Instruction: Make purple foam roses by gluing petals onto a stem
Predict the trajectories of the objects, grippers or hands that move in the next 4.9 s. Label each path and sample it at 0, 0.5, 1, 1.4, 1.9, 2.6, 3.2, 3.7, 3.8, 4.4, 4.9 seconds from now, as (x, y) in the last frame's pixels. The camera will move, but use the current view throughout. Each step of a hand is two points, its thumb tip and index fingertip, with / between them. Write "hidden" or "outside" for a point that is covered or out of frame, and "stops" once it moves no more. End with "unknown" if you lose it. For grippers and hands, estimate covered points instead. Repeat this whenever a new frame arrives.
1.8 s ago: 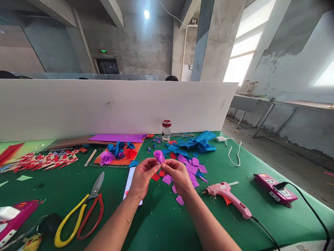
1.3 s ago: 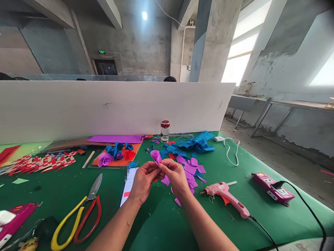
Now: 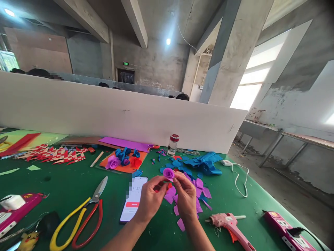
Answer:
purple foam rose on a stem: (169, 174) (166, 172) (163, 171) (162, 172) (164, 170) (170, 179) stops
pink hot glue gun: (229, 224) (229, 224) (229, 224) (229, 224) (229, 224) (236, 220) (226, 204) (209, 199) (207, 200) (202, 199) (201, 199)
left hand: (170, 182)/(171, 178) (169, 181)/(168, 177) (170, 180)/(170, 176) (169, 179)/(168, 177) (173, 181)/(170, 179) (176, 190)/(175, 190) stops
right hand: (174, 179)/(172, 175) (170, 179)/(168, 175) (170, 178)/(169, 176) (169, 179)/(172, 174) (232, 197)/(227, 192) (245, 229)/(244, 234) (229, 212)/(221, 203) (210, 211)/(211, 204) (209, 212)/(208, 206) (207, 213)/(204, 205) (206, 212)/(202, 205)

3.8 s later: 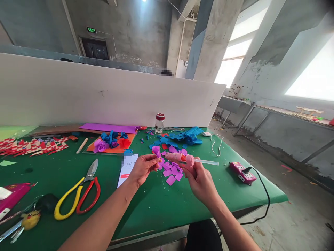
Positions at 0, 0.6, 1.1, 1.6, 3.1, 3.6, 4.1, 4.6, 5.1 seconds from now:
pink hot glue gun: (184, 160) (180, 160) (180, 160) (186, 158) (183, 157) (183, 158) (203, 160) (206, 168) (208, 168)
right hand: (185, 168)/(186, 165) (184, 168)/(182, 164) (183, 169)/(181, 164) (187, 168)/(188, 167) (185, 162)/(181, 164) (186, 163)/(182, 166) (206, 162)/(203, 167) (208, 166)/(210, 164) (167, 158)/(161, 155)

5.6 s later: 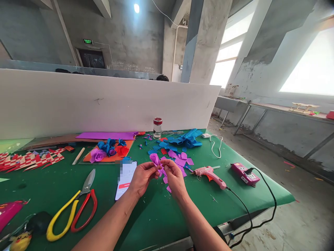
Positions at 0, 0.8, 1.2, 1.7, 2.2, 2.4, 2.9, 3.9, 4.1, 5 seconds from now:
purple foam rose on a stem: (154, 159) (155, 158) (153, 157) (153, 158) (154, 158) (155, 158) (152, 157) (153, 156) (154, 158) (150, 152)
right hand: (165, 166)/(161, 163) (166, 170)/(158, 164) (169, 164)/(168, 168) (155, 167)/(156, 162) (158, 164)/(158, 162) (159, 163)/(158, 162) (165, 168)/(160, 160) (159, 165)/(157, 162) (158, 166)/(156, 163) (162, 162)/(161, 164)

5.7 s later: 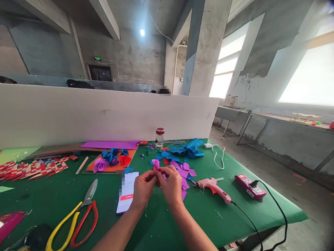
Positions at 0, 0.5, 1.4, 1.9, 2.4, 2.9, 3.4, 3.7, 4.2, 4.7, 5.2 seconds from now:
purple foam rose on a stem: (156, 164) (158, 164) (160, 163) (162, 164) (162, 164) (160, 169) (154, 168) (155, 167) (156, 168) (157, 170) (155, 163)
right hand: (158, 171)/(156, 170) (160, 170)/(159, 174) (161, 171)/(158, 176) (161, 172)/(162, 176) (162, 173)/(162, 176) (165, 178)/(166, 175) (165, 182)/(163, 178) (164, 180)/(160, 180) (164, 179)/(161, 183) (165, 180)/(162, 177) (164, 184)/(161, 186)

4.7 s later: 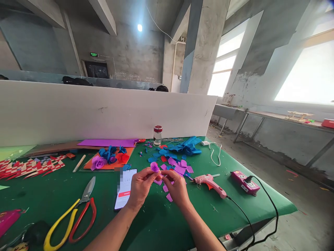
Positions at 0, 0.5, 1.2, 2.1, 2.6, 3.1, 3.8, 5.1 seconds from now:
purple foam rose on a stem: (154, 167) (153, 160) (152, 164) (160, 176) (160, 177) (159, 172) (151, 165) (149, 161)
left hand: (159, 173)/(160, 174) (158, 170)/(158, 168) (156, 169)/(156, 170) (162, 179)/(165, 178) (162, 178)/(164, 181) (162, 176)/(163, 177) (158, 171)/(158, 172) (155, 170)/(154, 171)
right hand: (162, 176)/(159, 174) (161, 180)/(158, 183) (161, 183)/(158, 185) (167, 178)/(163, 178) (165, 179)/(161, 180) (165, 180)/(160, 180) (205, 182)/(202, 177) (165, 170)/(167, 173)

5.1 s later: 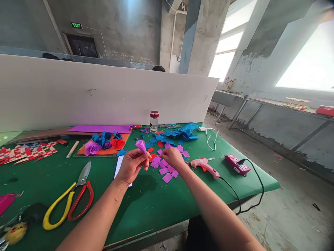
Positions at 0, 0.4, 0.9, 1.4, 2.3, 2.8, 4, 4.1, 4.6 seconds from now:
purple foam rose on a stem: (141, 146) (143, 147) (144, 148) (154, 151) (163, 152) stops
purple foam petal: hidden hidden (162, 151) (169, 169) (183, 202) (182, 193) (172, 187) stops
left hand: (149, 155)/(148, 157) (151, 156)/(150, 158) (151, 157)/(151, 159) (157, 163)/(155, 163) (159, 152)/(161, 156) (175, 173)/(174, 176) (169, 183)/(169, 185) stops
right hand: (160, 156)/(162, 158) (160, 160)/(159, 160) (166, 150)/(165, 151) (170, 172)/(167, 164) (184, 204)/(184, 201) (183, 194)/(183, 183) (212, 166)/(216, 169) (209, 167)/(214, 171) (212, 172)/(211, 170)

